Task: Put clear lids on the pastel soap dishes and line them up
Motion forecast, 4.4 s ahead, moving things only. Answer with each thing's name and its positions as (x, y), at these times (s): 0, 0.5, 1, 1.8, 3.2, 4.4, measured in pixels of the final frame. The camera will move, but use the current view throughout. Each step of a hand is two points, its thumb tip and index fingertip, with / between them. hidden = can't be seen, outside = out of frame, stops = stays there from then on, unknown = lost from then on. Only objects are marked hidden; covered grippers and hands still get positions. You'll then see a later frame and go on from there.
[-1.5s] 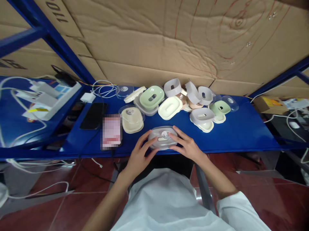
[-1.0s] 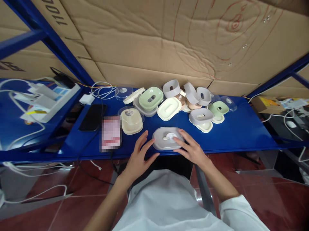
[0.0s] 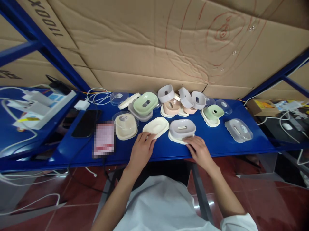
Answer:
lavender soap dish: (182, 128) (167, 123) (168, 134) (167, 140) (172, 139) (169, 145)
cream soap dish base: (180, 139) (163, 140) (163, 140) (159, 148) hidden hidden
clear lid with sticker: (125, 121) (125, 121) (125, 121) (124, 122) (177, 135) (171, 142)
cream soap dish base: (156, 128) (147, 128) (155, 121) (157, 126) stops
left hand: (154, 140)/(156, 136) (147, 142)/(148, 137) (152, 134)/(154, 129) (131, 133)/(129, 122) (165, 151)/(167, 147) (162, 155)/(164, 147)
right hand: (187, 144)/(182, 141) (175, 135)/(174, 124) (176, 150)/(170, 144) (174, 153)/(169, 149) (185, 146)/(187, 138) (178, 155)/(175, 146)

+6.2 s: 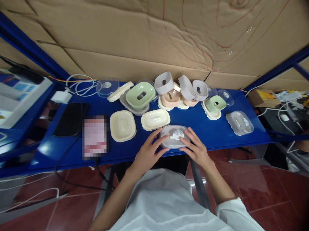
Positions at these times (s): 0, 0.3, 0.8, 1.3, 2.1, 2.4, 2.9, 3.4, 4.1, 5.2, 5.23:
lavender soap dish: (173, 137) (173, 139) (175, 139) (275, 125) (259, 128) stops
clear lid with sticker: (175, 135) (174, 136) (176, 136) (276, 123) (260, 126) stops
cream soap dish base: (155, 119) (155, 119) (155, 119) (155, 119) (161, 121) (160, 129) (159, 138) (160, 144) hidden hidden hidden
cream soap dish base: (123, 126) (123, 126) (123, 126) (124, 126) (133, 131) (125, 134) stops
green soap dish: (141, 95) (141, 95) (141, 95) (141, 95) (141, 95) (140, 95) (165, 124) (160, 134) stops
left hand: (166, 148)/(168, 136) (167, 148)/(168, 135) (167, 149)/(168, 136) (147, 140)/(145, 131) (135, 149)/(143, 139) (149, 143)/(157, 135) (153, 147)/(156, 137) (153, 147)/(158, 143) stops
right hand: (181, 149)/(181, 139) (181, 149)/(181, 139) (180, 150)/(181, 134) (262, 126)/(282, 126) (168, 135)/(161, 127) (156, 108)/(147, 103) (169, 135)/(163, 129) (169, 146)/(160, 142) (160, 110)/(151, 103) (140, 95)/(144, 83) (140, 94)/(144, 82)

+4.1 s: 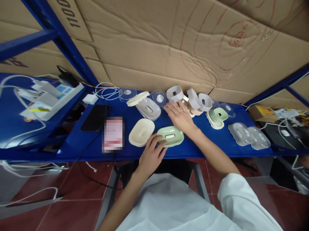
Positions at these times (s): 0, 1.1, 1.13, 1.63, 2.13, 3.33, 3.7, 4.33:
cream soap dish base: (141, 132) (141, 132) (141, 132) (141, 132) (141, 132) (153, 134) (160, 135) (170, 137)
green soap dish: (170, 136) (170, 137) (171, 137) (170, 137) (169, 139) hidden (240, 113) (242, 114)
clear lid with sticker: (159, 99) (155, 98) (156, 97) (173, 125) (171, 137) hidden (241, 112) (244, 113)
green soap dish: (218, 116) (218, 116) (218, 116) (218, 116) (218, 116) (218, 116) (218, 116) (200, 125)
left hand: (165, 148)/(168, 143) (165, 148)/(167, 143) (165, 148)/(167, 143) (164, 148)/(165, 142) (165, 149)/(163, 135) (160, 146)/(163, 139) (160, 146)/(164, 139) (164, 147)/(167, 133)
right hand: (171, 115)/(164, 109) (153, 102)/(157, 93) (154, 101)/(157, 92) (181, 128)/(171, 120) (173, 152)/(165, 142) unknown

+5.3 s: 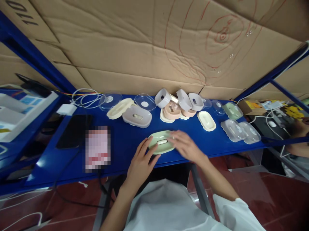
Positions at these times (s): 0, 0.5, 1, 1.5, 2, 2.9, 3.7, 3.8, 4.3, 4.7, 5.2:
cream soap dish base: (163, 152) (169, 155) (169, 155) (169, 155) (169, 155) hidden hidden hidden hidden hidden hidden
green soap dish: (162, 142) (163, 141) (166, 143) (166, 144) (166, 143) (165, 144) (167, 148) (171, 147) (215, 122) (203, 133) (142, 142)
clear lid with sticker: (206, 103) (207, 104) (201, 105) (204, 105) (207, 106) (173, 137) (168, 146) (172, 145) (216, 120) (204, 132) (140, 140)
lavender soap dish: (196, 101) (196, 101) (196, 101) (196, 101) (196, 101) (196, 101) (196, 101) (196, 101) (196, 101) (196, 101) (169, 135)
left hand: (158, 154)/(159, 145) (158, 153)/(159, 145) (160, 155)/(162, 148) (160, 156)/(162, 148) (160, 156)/(162, 148) (160, 155)/(157, 139) (160, 159)/(158, 142) (160, 159)/(156, 141) (159, 155)/(160, 144) (162, 157)/(166, 145) (140, 155)/(141, 143)
right hand: (177, 141)/(168, 136) (203, 97)/(204, 98) (204, 114)/(207, 108) (204, 111)/(208, 107) (206, 109)/(209, 105) (173, 151)/(173, 136) (172, 160)/(169, 147) (177, 157)/(176, 144) (213, 126)/(222, 120) (202, 142)/(210, 132) (170, 149)/(170, 135)

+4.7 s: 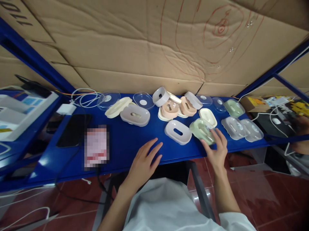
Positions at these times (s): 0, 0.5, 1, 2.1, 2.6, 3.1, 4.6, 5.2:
green soap dish: (202, 131) (139, 141) (126, 137) stops
clear lid with sticker: (203, 130) (137, 139) (125, 135) stops
lavender soap dish: (178, 132) (167, 133) (174, 139) (173, 137) (166, 140) (166, 139) (165, 141) (165, 143)
cream soap dish base: (208, 117) (208, 117) (207, 117) (173, 147) (168, 150) (168, 150) hidden hidden
clear lid with sticker: hidden hidden hidden hidden (174, 105) (173, 105) (164, 136) (165, 141)
left hand: (160, 156)/(163, 143) (138, 153)/(138, 142) (162, 154)/(168, 145) (165, 146)/(168, 142) (159, 149)/(161, 146) (158, 149)/(161, 146) (160, 150)/(158, 136) (160, 152)/(159, 144)
right hand: (201, 140)/(209, 130) (168, 148)/(168, 133) (202, 130)/(206, 121) (180, 151)/(177, 141) (173, 106)/(176, 101) (174, 101)/(179, 102) (173, 153)/(170, 137) (173, 155)/(168, 144)

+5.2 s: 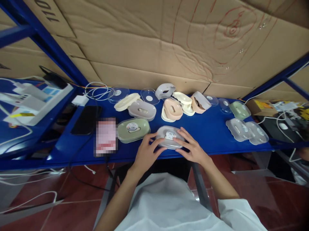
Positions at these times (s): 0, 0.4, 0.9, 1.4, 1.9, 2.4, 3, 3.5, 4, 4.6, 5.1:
lavender soap dish: (170, 138) (171, 140) (189, 132) (208, 121) stops
clear lid with sticker: (170, 135) (171, 137) (190, 130) (209, 119) stops
peach soap dish: (173, 109) (173, 109) (173, 109) (172, 109) (173, 122) (175, 130) (168, 135) (168, 137) (167, 135) (167, 135) (169, 112)
cream soap dish base: (167, 118) (167, 118) (167, 118) (166, 116) (172, 139) (171, 141) (170, 145) (169, 143) (167, 142) (166, 142) hidden
clear lid with sticker: hidden hidden hidden hidden (169, 105) (169, 105) (169, 105) (178, 117) (168, 133) (167, 133) (169, 110)
left hand: (164, 147)/(164, 138) (165, 149)/(165, 139) (164, 147)/(165, 133) (162, 145)/(165, 136) (164, 147)/(168, 144) (165, 148)/(169, 138) (163, 146)/(166, 143) (163, 145)/(165, 137) (162, 145)/(163, 133) stops
right hand: (177, 150)/(173, 139) (177, 153)/(174, 140) (194, 143)/(194, 131) (170, 122)/(165, 114) (179, 138)/(177, 133) (181, 147)/(176, 137) (178, 128)/(172, 122) (184, 128)/(181, 118) (176, 147)/(170, 138) (179, 146)/(168, 140) (177, 122)/(173, 112)

